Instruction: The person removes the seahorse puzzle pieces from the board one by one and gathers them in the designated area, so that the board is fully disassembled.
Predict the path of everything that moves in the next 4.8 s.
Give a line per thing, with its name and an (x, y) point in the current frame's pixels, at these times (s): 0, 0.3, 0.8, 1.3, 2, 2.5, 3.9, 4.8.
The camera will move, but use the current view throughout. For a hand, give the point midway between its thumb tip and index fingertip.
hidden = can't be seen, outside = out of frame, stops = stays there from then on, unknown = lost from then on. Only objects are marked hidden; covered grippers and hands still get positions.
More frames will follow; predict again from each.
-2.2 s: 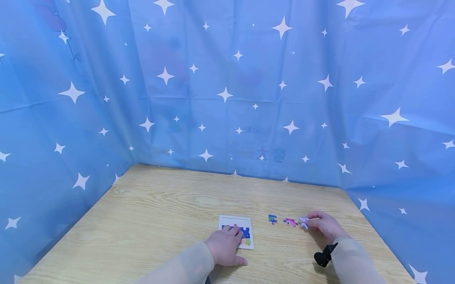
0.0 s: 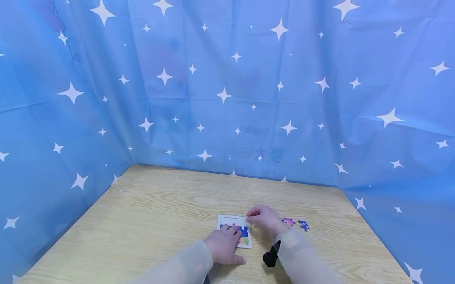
left hand: (249, 247) (249, 247) (249, 247) (241, 255) (238, 257) stops
right hand: (253, 218) (246, 224) (247, 226) (247, 226) (245, 223) (229, 228) (228, 230) (230, 227)

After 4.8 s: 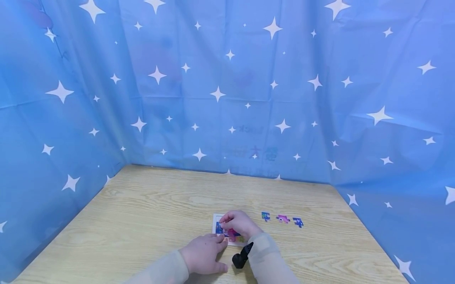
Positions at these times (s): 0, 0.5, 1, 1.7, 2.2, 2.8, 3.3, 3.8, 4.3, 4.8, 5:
blue and white puzzle piece: (220, 227) (220, 226) (222, 225) (246, 223) (265, 228) (268, 231) stops
right hand: (225, 225) (226, 223) (228, 222) (254, 221) (274, 226) (277, 229) (277, 229) (264, 222) (239, 223) (234, 227) (234, 227)

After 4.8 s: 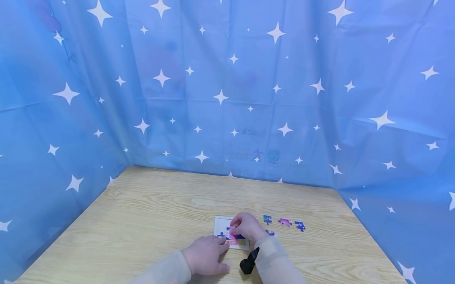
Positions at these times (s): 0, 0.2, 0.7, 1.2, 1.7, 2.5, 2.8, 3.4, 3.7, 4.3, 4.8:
pink seahorse body puzzle piece: (232, 232) (232, 232) (231, 231) (231, 231) (231, 230) (231, 229) (232, 230) (231, 230) (231, 230) (233, 225) (253, 224)
left hand: (236, 258) (236, 256) (244, 258) stops
right hand: (236, 229) (236, 230) (236, 230) (236, 231) (236, 230) (236, 227) (236, 226) (236, 226) (236, 225) (239, 219) (258, 218)

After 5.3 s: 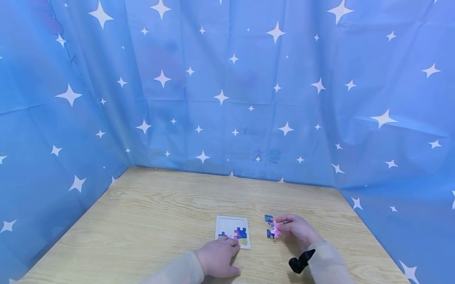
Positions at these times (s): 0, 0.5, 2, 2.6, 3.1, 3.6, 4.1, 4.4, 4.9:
pink seahorse body puzzle piece: (275, 230) (287, 235) (291, 236) stops
right hand: (282, 225) (293, 230) (294, 227) (257, 217) (244, 229) stops

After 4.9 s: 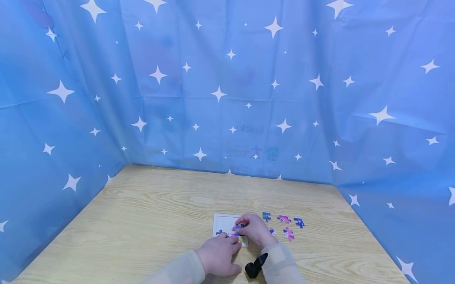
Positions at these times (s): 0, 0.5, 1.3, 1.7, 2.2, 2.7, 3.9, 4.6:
blue puzzle piece with pink tabs: (238, 230) (238, 229) (238, 228) (239, 224) (261, 229) (288, 232) (303, 236) (303, 237)
right hand: (241, 228) (244, 227) (247, 225) (248, 223) (270, 226) (297, 230) (311, 234) (309, 232)

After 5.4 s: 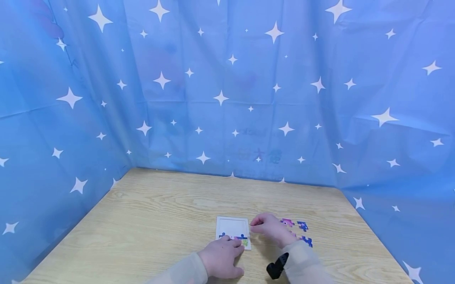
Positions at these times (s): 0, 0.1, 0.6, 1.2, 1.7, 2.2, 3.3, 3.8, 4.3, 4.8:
left hand: (250, 261) (250, 261) (250, 262) (242, 265) (229, 261) stops
right hand: (257, 228) (251, 230) (245, 236) (246, 237) (246, 237) (245, 234) (227, 238) stops

